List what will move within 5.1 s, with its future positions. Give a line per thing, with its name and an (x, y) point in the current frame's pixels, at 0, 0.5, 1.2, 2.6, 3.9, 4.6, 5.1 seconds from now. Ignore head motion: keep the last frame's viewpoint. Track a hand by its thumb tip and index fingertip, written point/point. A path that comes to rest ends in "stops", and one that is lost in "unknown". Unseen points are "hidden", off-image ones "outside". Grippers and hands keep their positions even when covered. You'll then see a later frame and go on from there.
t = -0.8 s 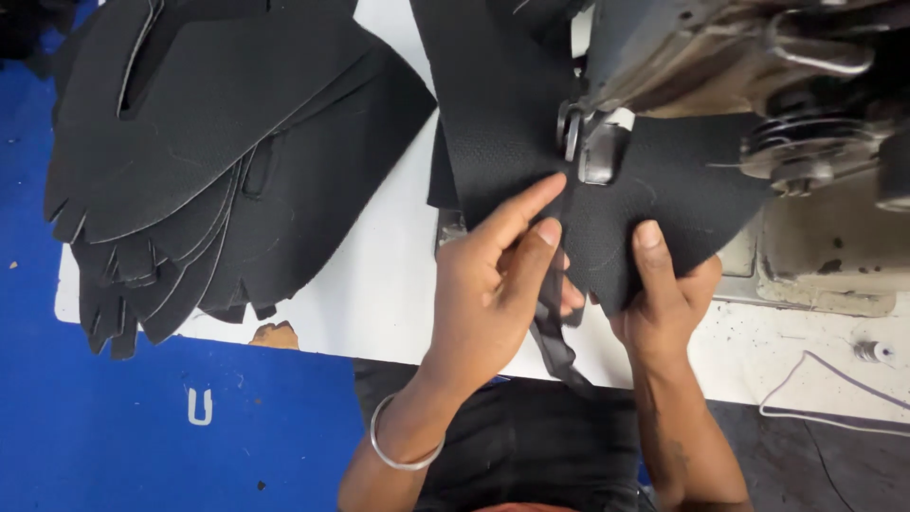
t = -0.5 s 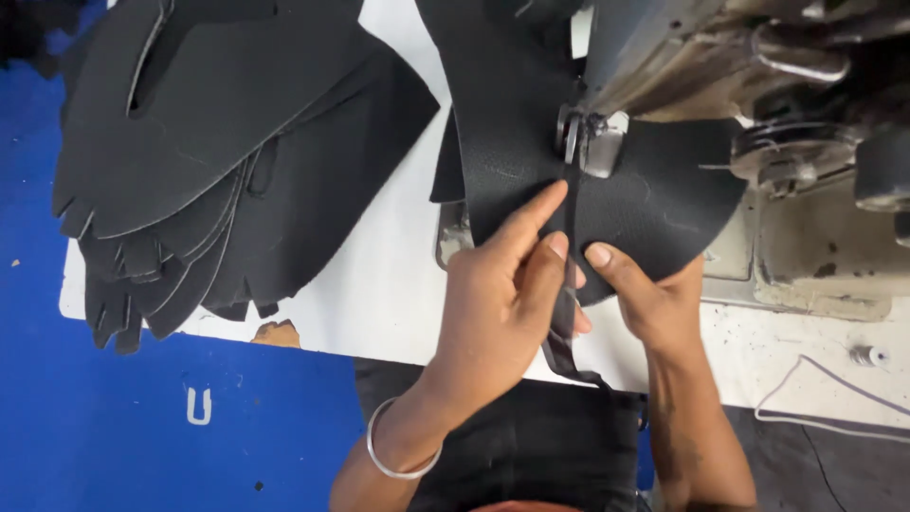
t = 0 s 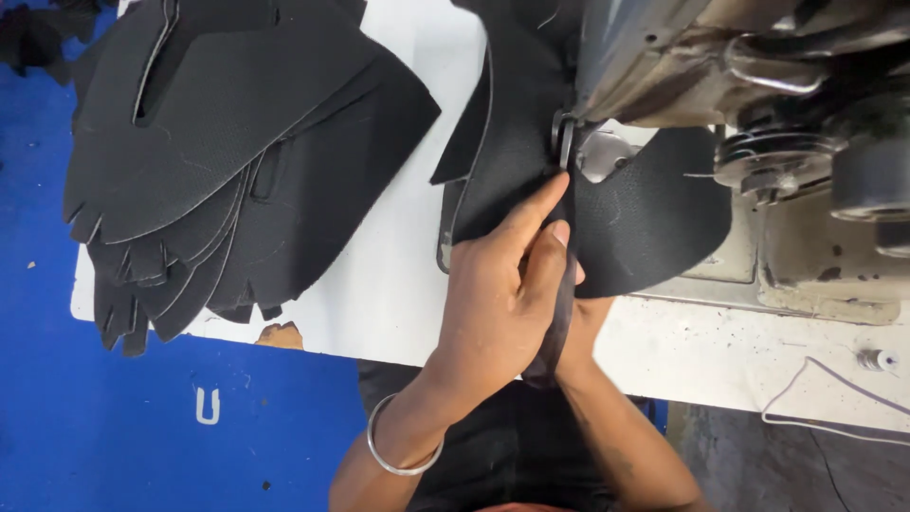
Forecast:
black fabric shoe-upper panel: (540, 164) (532, 164) (531, 143) (519, 150) (494, 167) (522, 183) (494, 151)
black binding tape strip: (562, 313) (539, 325) (554, 367) (567, 345) (533, 340) (512, 333) (499, 285)
left hand: (563, 233)/(572, 180) (541, 237)/(561, 187) (544, 242)/(565, 191) (564, 250)/(568, 188) (522, 301)/(525, 267) (500, 149)/(498, 121) (490, 77)/(471, 40)
right hand: (546, 261)/(555, 245) (506, 273)/(496, 265) (679, 125)/(667, 139) (583, 235)/(576, 235) (567, 267)/(530, 277) (479, 446)/(458, 450) (486, 396)/(462, 389)

